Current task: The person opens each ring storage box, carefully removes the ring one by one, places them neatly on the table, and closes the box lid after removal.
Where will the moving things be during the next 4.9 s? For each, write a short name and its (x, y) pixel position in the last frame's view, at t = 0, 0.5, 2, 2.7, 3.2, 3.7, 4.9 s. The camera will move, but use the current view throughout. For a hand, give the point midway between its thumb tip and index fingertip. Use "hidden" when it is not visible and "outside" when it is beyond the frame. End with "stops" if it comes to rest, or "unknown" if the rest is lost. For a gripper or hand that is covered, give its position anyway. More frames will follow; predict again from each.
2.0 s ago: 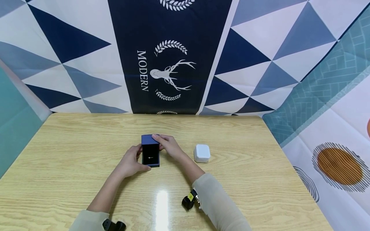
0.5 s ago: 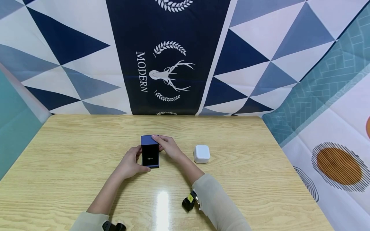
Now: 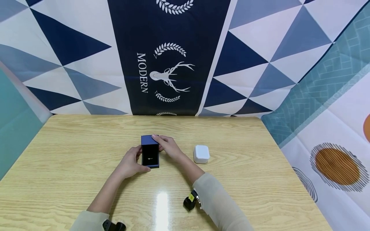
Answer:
right hand: (159, 139) (162, 137) (168, 146) (164, 153) (159, 157) stops

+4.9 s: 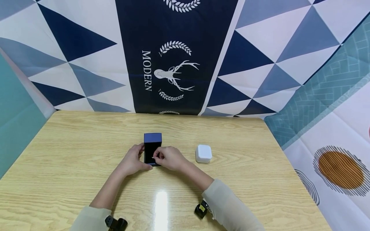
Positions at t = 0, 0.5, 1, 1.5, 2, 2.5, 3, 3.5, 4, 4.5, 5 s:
small silver ring: (154, 157) (155, 159) (154, 161) (154, 162) (153, 165) (151, 166) (151, 168) (151, 170) stops
right hand: (161, 158) (162, 160) (162, 162) (162, 163) (161, 165) (158, 167) (158, 169) (157, 170) (158, 172) stops

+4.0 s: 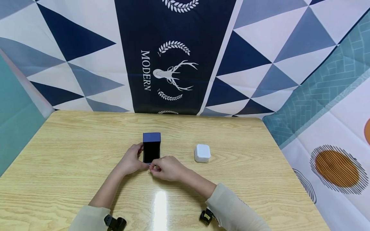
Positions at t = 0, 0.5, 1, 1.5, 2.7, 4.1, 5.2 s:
right hand: (157, 171) (157, 172) (158, 173) (158, 174) (159, 175) (161, 170) (164, 150)

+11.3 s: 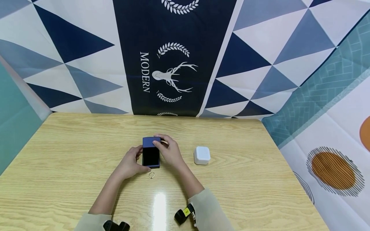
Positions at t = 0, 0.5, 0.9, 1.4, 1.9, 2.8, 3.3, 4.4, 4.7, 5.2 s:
right hand: (160, 139) (159, 140) (159, 141) (159, 142) (160, 144) (159, 146) (159, 147) (159, 150) (159, 151) (159, 153)

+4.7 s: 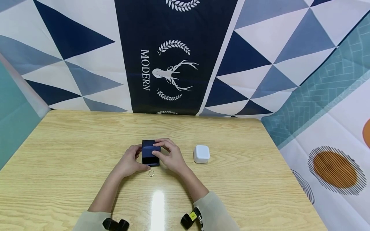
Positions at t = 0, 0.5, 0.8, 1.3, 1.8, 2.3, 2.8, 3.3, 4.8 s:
left hand: (153, 156) (153, 157) (153, 157) (152, 157) (153, 157) (153, 157) (152, 157) (153, 157) (156, 149)
right hand: (159, 149) (159, 152) (159, 152) (158, 155) (159, 157) (159, 158) (159, 159) (159, 160) (177, 147)

